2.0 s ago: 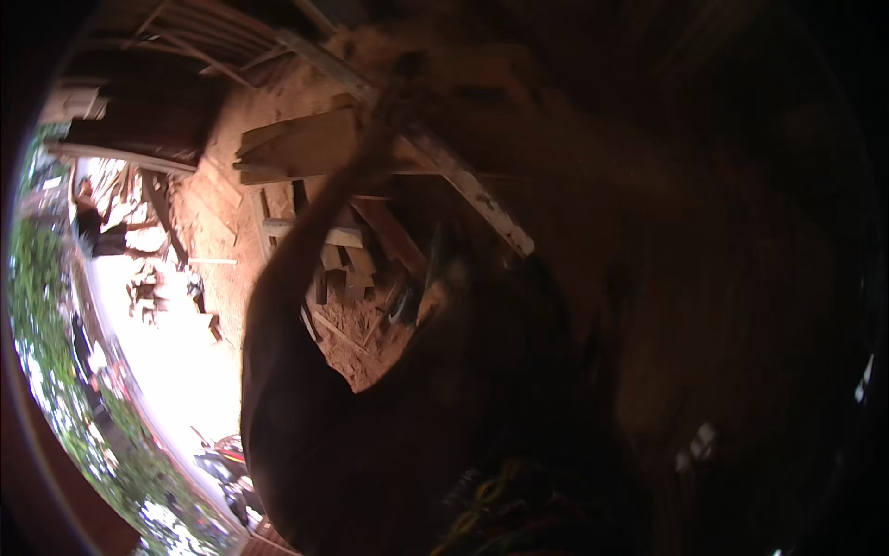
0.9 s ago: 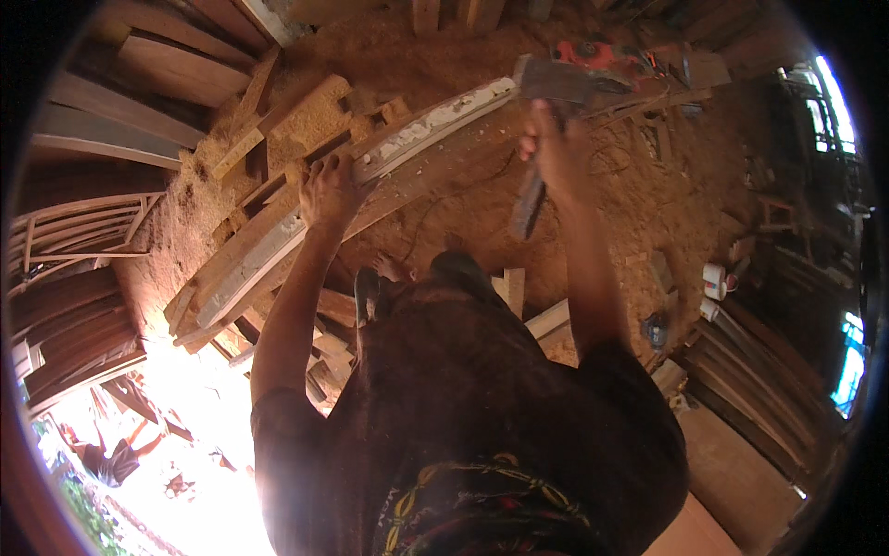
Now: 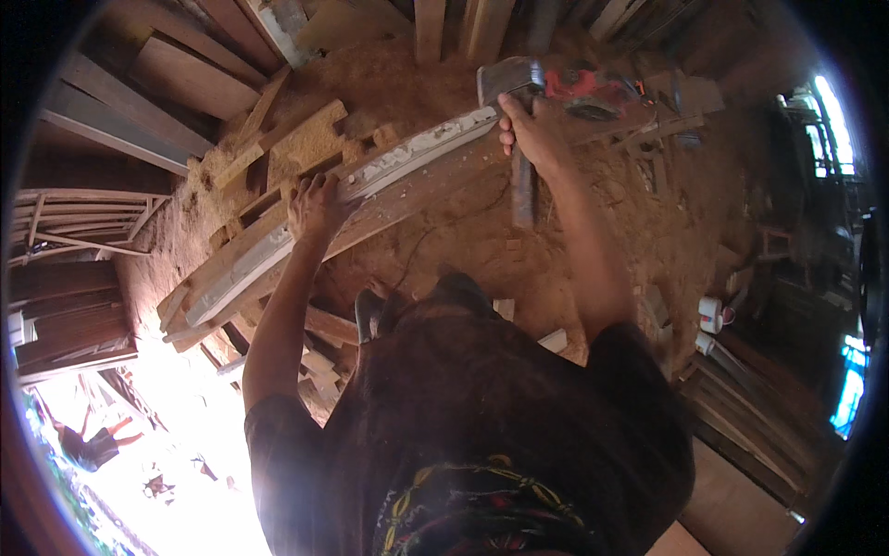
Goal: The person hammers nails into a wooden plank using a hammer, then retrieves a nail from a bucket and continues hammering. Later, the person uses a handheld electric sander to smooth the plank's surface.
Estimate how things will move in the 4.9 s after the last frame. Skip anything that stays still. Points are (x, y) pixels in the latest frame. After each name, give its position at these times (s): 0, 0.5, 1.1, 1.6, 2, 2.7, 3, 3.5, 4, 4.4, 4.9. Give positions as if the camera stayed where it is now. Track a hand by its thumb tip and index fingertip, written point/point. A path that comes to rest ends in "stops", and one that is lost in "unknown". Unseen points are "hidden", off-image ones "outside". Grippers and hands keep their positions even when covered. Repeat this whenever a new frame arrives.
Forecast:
long wooden plank with peeling white paint: (344, 188) (341, 190) (341, 188) (344, 186) (347, 187) (342, 195) (343, 191) (330, 200) stops
short hammer with a heavy axe-like steel head: (520, 122) (509, 133) (516, 130) (544, 105) (530, 122) (431, 184) (506, 139) (522, 131) (515, 139) (515, 139) (436, 175)
left hand: (360, 201)/(336, 180) (361, 202)/(333, 179) (358, 203)/(333, 177) (361, 202)/(335, 178) (361, 201)/(332, 176) (361, 204)/(334, 179) (365, 199)/(338, 176) (329, 222)/(306, 198) (326, 225)/(302, 203) (325, 223)/(301, 205) (323, 230)/(298, 209)
right hand: (497, 101)/(503, 113) (484, 112)/(494, 123) (494, 108)/(504, 123) (536, 80)/(538, 94) (514, 98)/(525, 110) (413, 172)/(430, 176) (480, 125)/(496, 142) (497, 109)/(510, 120) (492, 119)/(504, 128) (496, 120)/(509, 131) (413, 169)/(429, 168)

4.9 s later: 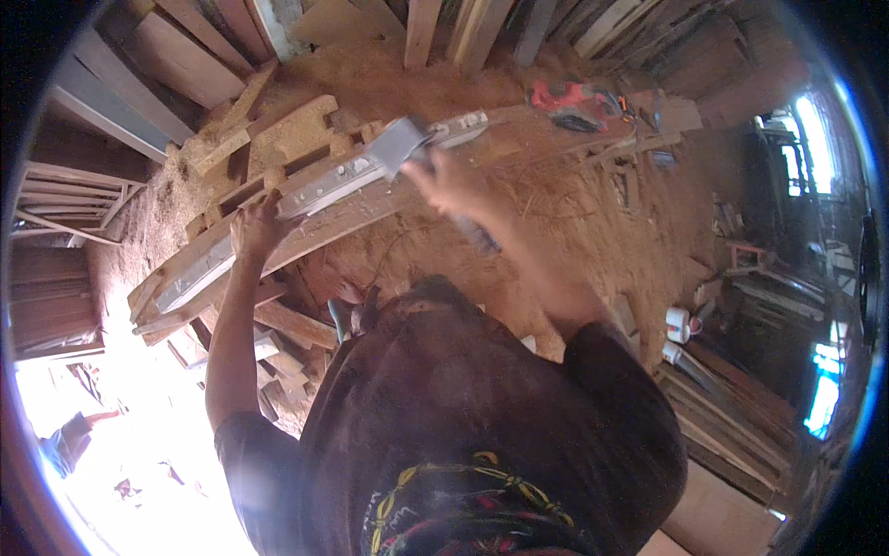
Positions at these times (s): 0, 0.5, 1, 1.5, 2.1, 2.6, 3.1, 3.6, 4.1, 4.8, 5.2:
short hammer with a heavy axe-like steel head: (425, 175) (509, 144) (529, 128) (528, 137) (512, 136) (465, 151) (462, 141) (514, 152) (475, 164) (480, 180) (460, 153)
left hand: (305, 223)/(281, 200) (303, 218)/(281, 197) (306, 219)/(282, 199) (303, 220)/(279, 198) (303, 220)/(279, 200) (308, 217)/(284, 196) (309, 218)/(285, 196) (314, 211)/(290, 190) (316, 209)/(296, 189) (307, 215)/(285, 192) (297, 220)/(271, 194)
right hand: (405, 167)/(418, 168) (497, 125)/(504, 135) (510, 112)/(516, 124) (513, 112)/(523, 125) (493, 118)/(503, 128) (440, 140)/(451, 147) (444, 122)/(453, 131) (496, 135)/(505, 140) (446, 160)/(458, 153) (465, 164)/(470, 167) (436, 135)/(445, 139)

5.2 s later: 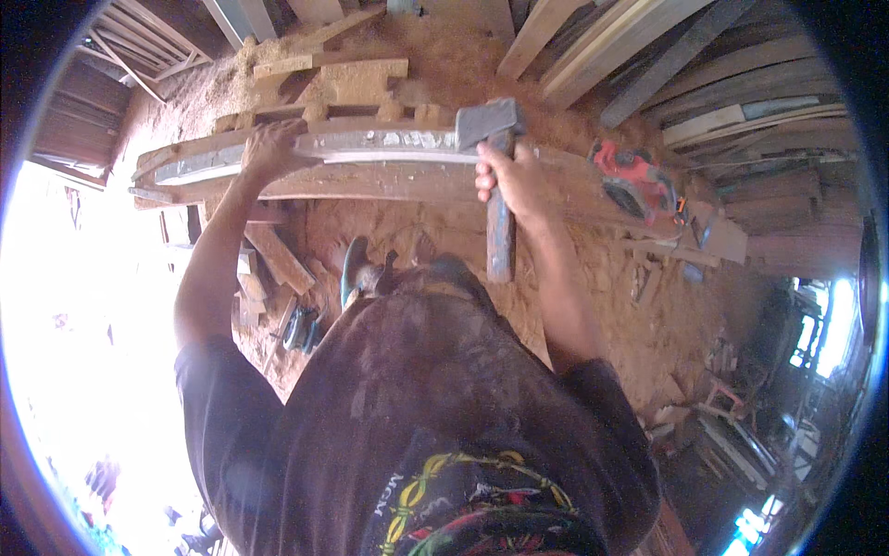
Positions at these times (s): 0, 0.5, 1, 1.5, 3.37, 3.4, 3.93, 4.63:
short hammer with a heavy axe-like steel head: (496, 170) (514, 153) (499, 172) (516, 167) (573, 195) (565, 192) (566, 175) (540, 188)
left hand: (317, 159)/(305, 124) (324, 160)/(311, 128) (323, 161)/(309, 131) (322, 162)/(309, 131) (322, 162)/(311, 132) (321, 163)/(310, 133) (321, 157)/(310, 129) (283, 161)/(274, 123)
right hand: (481, 140)/(488, 149) (504, 129)/(509, 139) (482, 147)/(491, 155) (505, 141)/(510, 150) (563, 170)/(568, 179) (554, 170)/(560, 178) (557, 151)/(560, 161) (534, 162)/(537, 174)

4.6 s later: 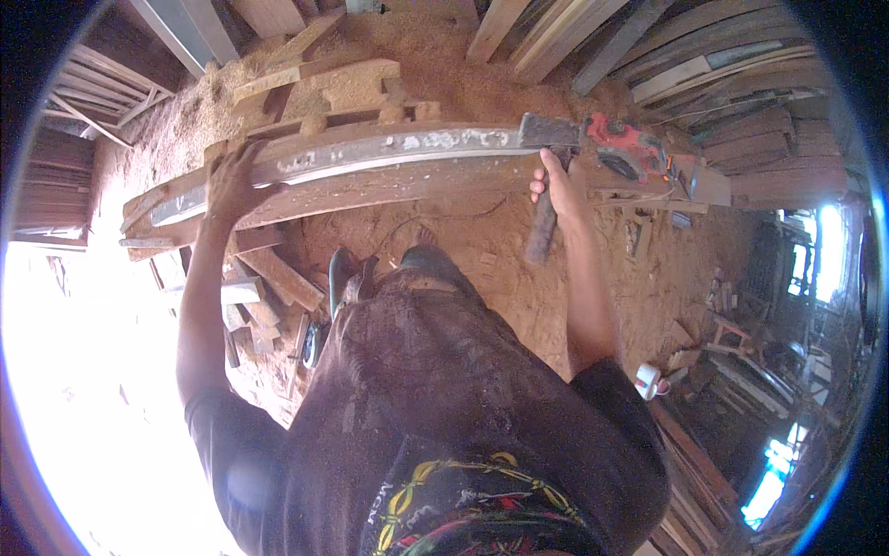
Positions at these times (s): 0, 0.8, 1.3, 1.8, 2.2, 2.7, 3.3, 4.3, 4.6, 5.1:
long wooden plank with peeling white paint: (342, 156) (326, 161) (329, 158) (329, 157) (330, 158) (323, 160) (325, 160) (326, 161) stops
short hammer with a heavy axe-like steel head: (547, 170) (431, 187) (480, 169) (501, 152) (491, 165) (476, 178) (514, 155) (512, 170) (570, 173) (466, 168)
right hand: (539, 147)/(541, 157) (411, 179)/(427, 185) (465, 143)/(479, 148) (482, 135)/(493, 140) (479, 142)/(488, 149) (451, 167)/(472, 164) (489, 153)/(518, 144) (500, 167)/(511, 159) (561, 143)/(565, 155) (444, 142)/(455, 153)

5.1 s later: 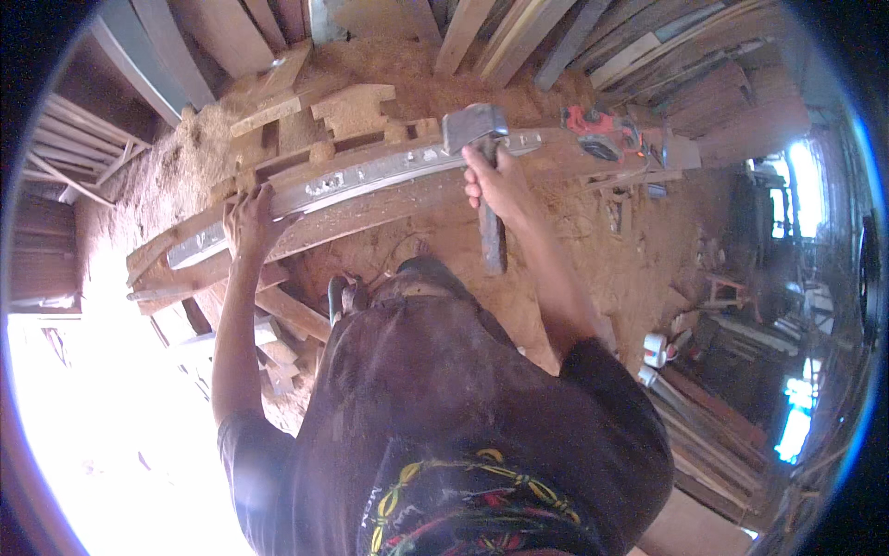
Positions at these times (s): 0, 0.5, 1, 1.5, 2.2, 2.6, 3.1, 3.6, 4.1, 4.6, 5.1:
long wooden plank with peeling white paint: (347, 181) (345, 179) (337, 183) (348, 163) (375, 171) (353, 161) (346, 166) (348, 173) (351, 177) (340, 186) (335, 194)
short hammer with a heavy axe-like steel head: (483, 170) (459, 179) (541, 194) (491, 198) (543, 267) (555, 214) (524, 146) (446, 172) (477, 180) (427, 191) (365, 216)
left hand: (295, 212)/(268, 188) (299, 212)/(271, 185) (300, 217)/(274, 191) (340, 164)/(327, 134) (339, 206)/(328, 172) (338, 184)/(310, 154) (337, 181)/(313, 155) (359, 192)/(328, 165) (304, 222)/(274, 199) (303, 223)/(278, 203) (232, 267)/(205, 253)
right hand: (461, 149)/(470, 158) (445, 159)/(452, 168) (534, 168)/(534, 181) (478, 185)/(479, 187) (538, 256)/(536, 266) (553, 197)/(547, 208) (510, 121)/(518, 131) (425, 165)/(443, 160) (459, 165)/(467, 169) (422, 200)/(431, 179) (358, 237)/(367, 218)

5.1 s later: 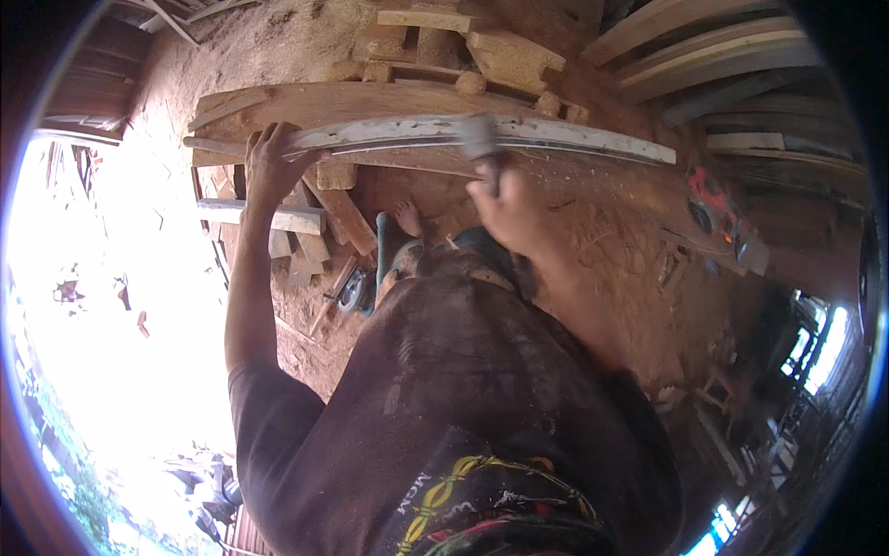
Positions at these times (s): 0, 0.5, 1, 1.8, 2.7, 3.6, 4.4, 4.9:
long wooden plank with peeling white paint: (465, 132) (466, 121) (461, 119) (477, 124) (531, 131) (559, 130) (655, 187) hidden
short hammer with a heavy axe-like steel head: (489, 170) (548, 181) (365, 149) (585, 181) (650, 230) (666, 198) (666, 198) hidden
left hand: (322, 154)/(296, 127) (299, 128)/(290, 117) (274, 126)/(289, 112) (264, 135)/(282, 125) (507, 140)/(518, 121) (535, 124)/(528, 99) (639, 250)/(640, 249) (628, 280)/(625, 278)
right hand: (476, 188)/(489, 173) (539, 159)/(542, 164) (343, 147)/(351, 144) (568, 167)/(576, 169) (640, 228)/(629, 221) (616, 219)/(635, 219) (471, 307)/(463, 310) (540, 370)/(533, 368)

